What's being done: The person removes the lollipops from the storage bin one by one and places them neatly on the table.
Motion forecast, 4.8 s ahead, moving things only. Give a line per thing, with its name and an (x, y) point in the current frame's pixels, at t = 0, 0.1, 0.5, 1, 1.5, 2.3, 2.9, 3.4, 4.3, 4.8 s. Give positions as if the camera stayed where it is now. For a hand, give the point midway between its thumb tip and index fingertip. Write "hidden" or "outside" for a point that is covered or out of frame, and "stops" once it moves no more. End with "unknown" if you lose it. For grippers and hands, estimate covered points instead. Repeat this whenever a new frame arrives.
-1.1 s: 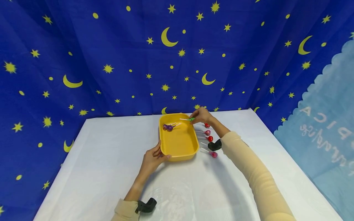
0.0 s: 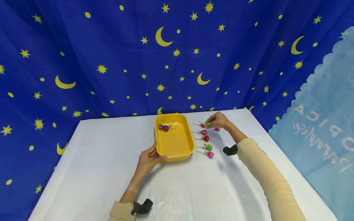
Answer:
green lollipop: (207, 124) (209, 124) (214, 128) (218, 131) (219, 134) stops
right hand: (205, 126) (207, 126) (212, 129) (216, 132) (218, 136) (217, 136) (217, 136) (216, 130) (188, 123) (175, 121)

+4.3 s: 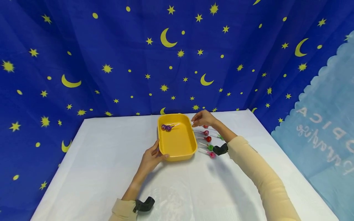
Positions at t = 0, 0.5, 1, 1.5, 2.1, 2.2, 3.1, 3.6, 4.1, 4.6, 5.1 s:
purple lollipop: (168, 128) (168, 128) (168, 128) (167, 128) (170, 133) (169, 134) (172, 135) (173, 133) (175, 132) (177, 131) (185, 132)
right hand: (191, 123) (178, 121) (168, 124) (167, 127) (168, 137) (168, 138) (171, 136) (172, 134) (174, 132) (178, 131) (185, 133)

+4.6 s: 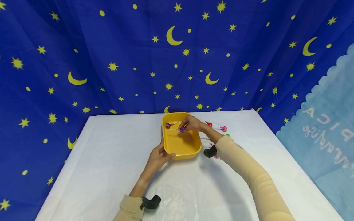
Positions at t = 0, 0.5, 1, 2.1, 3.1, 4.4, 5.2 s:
purple lollipop: (181, 130) (190, 131) (201, 136) (225, 143) (230, 145) stops
right hand: (182, 130) (189, 132) (200, 136) (225, 144) (229, 146) (226, 137) (199, 128)

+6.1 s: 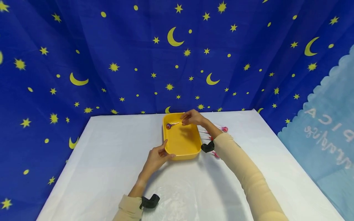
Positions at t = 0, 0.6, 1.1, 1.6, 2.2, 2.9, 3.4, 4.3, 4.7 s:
purple lollipop: (169, 126) (169, 126) (168, 126) (170, 130) (173, 131) (176, 128) (179, 126) (190, 127) (198, 129)
right hand: (182, 122) (172, 124) (167, 126) (166, 132) (172, 133) (174, 131) (177, 128) (188, 129) (196, 130)

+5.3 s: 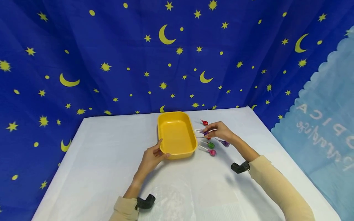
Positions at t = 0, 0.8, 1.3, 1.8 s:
purple lollipop: (205, 133) (220, 142) (226, 149) (228, 152)
right hand: (204, 134) (218, 143) (224, 150) (227, 153)

